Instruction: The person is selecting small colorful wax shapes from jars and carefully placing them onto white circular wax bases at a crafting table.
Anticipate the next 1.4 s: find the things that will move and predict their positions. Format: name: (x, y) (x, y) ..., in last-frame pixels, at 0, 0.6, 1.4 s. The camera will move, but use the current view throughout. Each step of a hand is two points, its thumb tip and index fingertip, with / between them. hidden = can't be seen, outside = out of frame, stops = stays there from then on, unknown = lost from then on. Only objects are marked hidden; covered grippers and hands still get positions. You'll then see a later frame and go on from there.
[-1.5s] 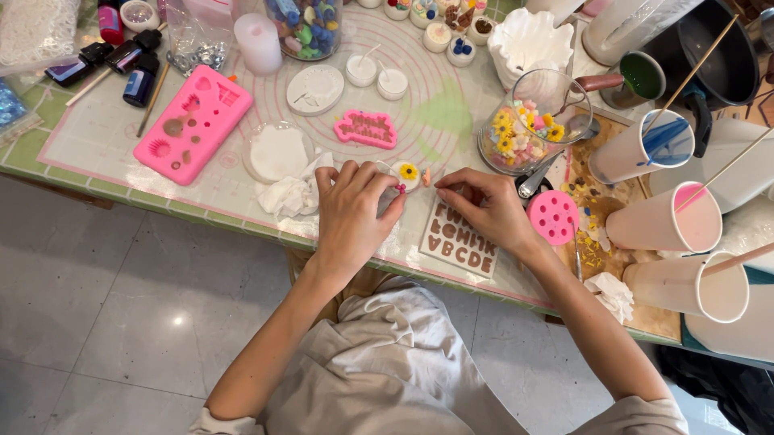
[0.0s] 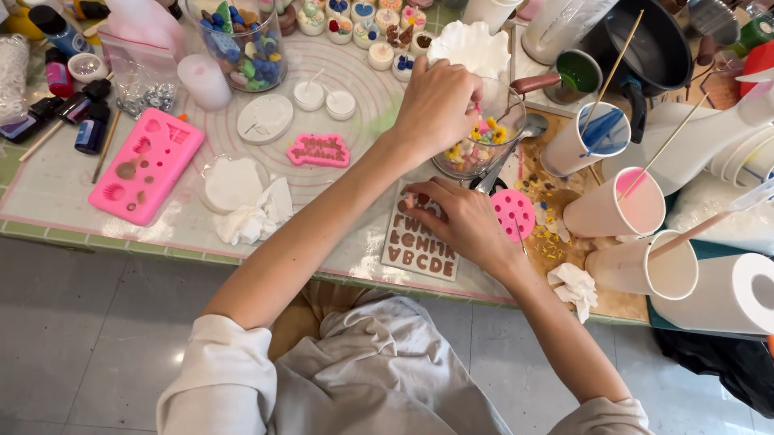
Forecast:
left hand: (473, 112)/(472, 105) (460, 154)/(478, 126) (482, 134)/(484, 126)

